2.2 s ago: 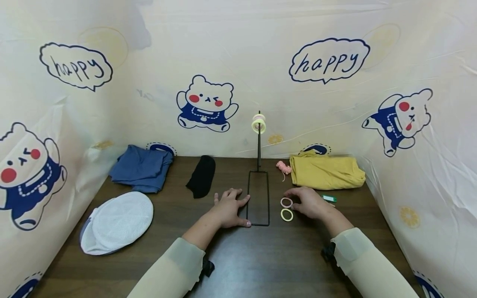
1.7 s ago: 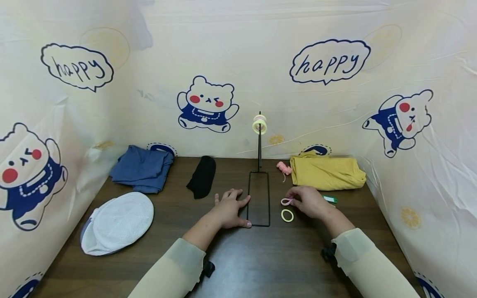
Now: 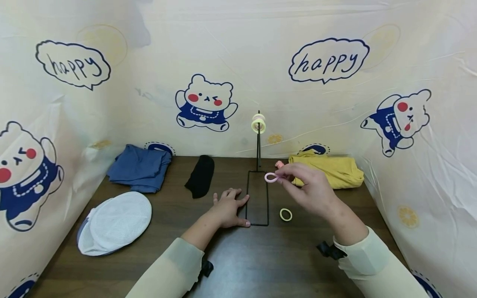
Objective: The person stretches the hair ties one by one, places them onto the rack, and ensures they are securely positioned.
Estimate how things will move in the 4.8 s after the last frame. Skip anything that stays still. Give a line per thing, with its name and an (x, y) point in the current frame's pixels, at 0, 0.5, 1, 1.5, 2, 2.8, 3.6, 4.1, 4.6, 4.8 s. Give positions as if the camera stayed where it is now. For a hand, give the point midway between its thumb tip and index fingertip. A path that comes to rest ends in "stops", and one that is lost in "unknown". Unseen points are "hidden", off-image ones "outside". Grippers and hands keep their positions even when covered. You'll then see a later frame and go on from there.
pink hair tie: (271, 177) (266, 173) (264, 165) (264, 165) (260, 162) (259, 136) (258, 129) stops
right hand: (269, 180) (265, 176) (264, 167) (263, 164) (258, 163) (257, 141) (261, 146) (271, 165) (273, 193) (274, 200)

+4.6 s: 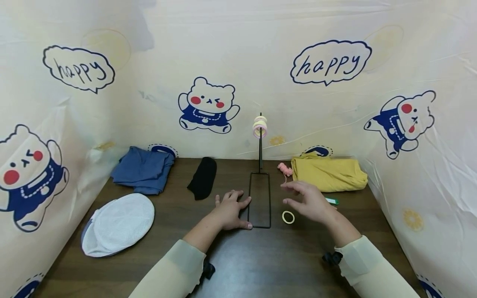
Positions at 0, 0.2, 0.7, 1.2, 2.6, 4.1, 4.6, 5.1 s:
pale yellow hair tie: (288, 217) (288, 217) (288, 217) (287, 217) (281, 207) (264, 186) (263, 174) (265, 160)
right hand: (275, 195) (277, 202) (280, 213) (282, 216) (279, 208) (264, 185) (263, 176) (266, 163)

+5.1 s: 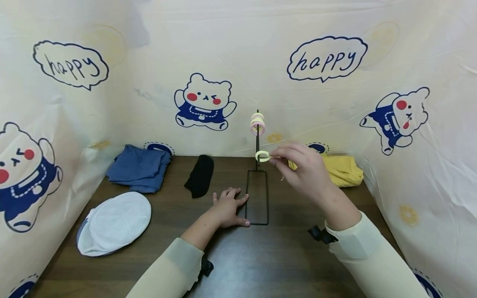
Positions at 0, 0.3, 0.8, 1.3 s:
pale yellow hair tie: (263, 156) (263, 142) (259, 130) (255, 129)
right hand: (263, 160) (262, 147) (256, 134) (259, 136)

